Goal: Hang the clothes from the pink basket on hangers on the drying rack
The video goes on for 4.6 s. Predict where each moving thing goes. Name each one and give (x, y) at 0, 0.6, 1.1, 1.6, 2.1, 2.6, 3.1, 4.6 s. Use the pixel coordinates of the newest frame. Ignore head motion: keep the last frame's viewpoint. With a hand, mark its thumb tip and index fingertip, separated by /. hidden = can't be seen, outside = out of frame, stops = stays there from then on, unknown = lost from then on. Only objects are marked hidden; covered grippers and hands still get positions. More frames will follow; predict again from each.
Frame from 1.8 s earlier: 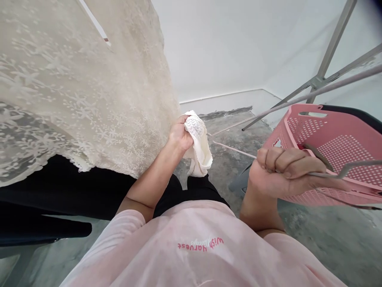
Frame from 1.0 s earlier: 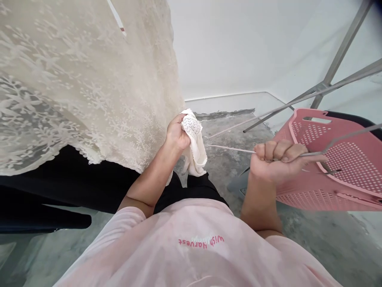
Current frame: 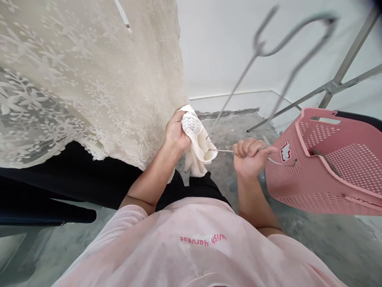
white knit top: (197, 141) (194, 142) (199, 138) (200, 137) (203, 140) (218, 147) (202, 146) (239, 133)
gray wire hanger: (263, 100) (297, 130) (292, 113) (310, 124) (292, 102) (255, 124) (216, 132) (261, 73)
left hand: (187, 105)/(187, 104) (187, 106)/(188, 104) (189, 96)/(191, 95) (195, 92)/(196, 93) (199, 100)/(199, 98) (202, 129)/(201, 126) (203, 107)/(199, 112) (216, 89)/(210, 98)
right hand: (281, 146)/(251, 158) (356, 158)/(294, 167) (315, 152)/(269, 159) (368, 158)/(298, 164) (299, 156)/(261, 161) (289, 161)/(269, 162) (247, 143)/(239, 153) (248, 65)/(260, 82)

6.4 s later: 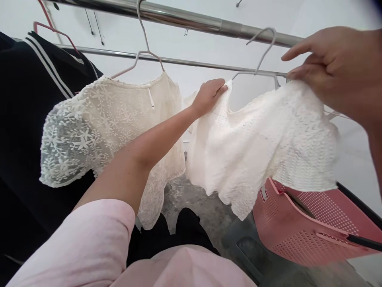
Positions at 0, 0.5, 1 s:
white knit top: (254, 143) (266, 140) (231, 129)
gray wire hanger: (260, 76) (251, 44) (221, 37)
left hand: (232, 83)/(219, 90) (216, 65)/(216, 78) (210, 120)/(209, 108)
right hand: (286, 72)/(282, 61) (284, 73)/(283, 78) (236, 61)/(244, 55)

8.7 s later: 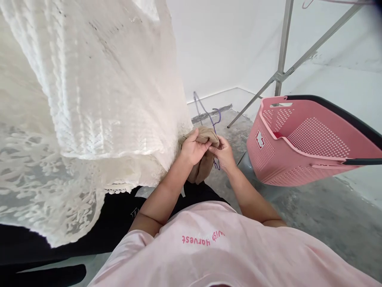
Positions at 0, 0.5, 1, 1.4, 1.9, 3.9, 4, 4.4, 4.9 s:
tan collared shirt: (202, 153) (212, 157) (222, 162) (214, 155) (204, 153) hidden (207, 158) (210, 161) (211, 159)
purple wire hanger: (207, 124) (218, 113) (231, 99) (236, 99) (223, 103) (303, 113) (300, 112) (293, 108) (226, 140)
left hand: (196, 128)/(203, 128) (198, 138)/(198, 136) (216, 158)/(214, 152) (189, 130)/(192, 134) (205, 125)/(206, 127) unknown

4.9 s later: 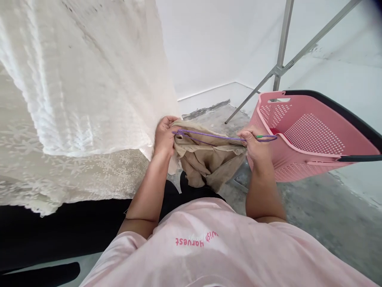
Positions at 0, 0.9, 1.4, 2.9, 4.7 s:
tan collared shirt: (209, 155) (223, 166) (226, 162) (226, 155) (251, 53)
purple wire hanger: (224, 137) (233, 152) (247, 139) (224, 132) outside
left hand: (181, 128)/(176, 121) (206, 137)/(204, 121) (199, 146)/(195, 131) (193, 135)/(194, 139) (213, 165)/(213, 166)
right hand: (241, 130)/(237, 137) (238, 145)/(239, 151) (245, 136)/(248, 136) (267, 129)/(263, 133) outside

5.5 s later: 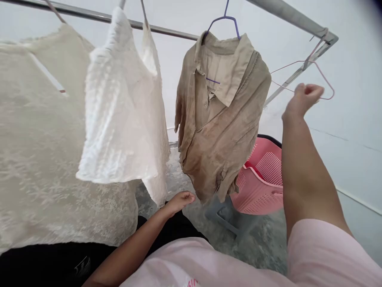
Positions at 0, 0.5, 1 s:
pink wire hanger: (304, 78) (302, 68) (301, 62)

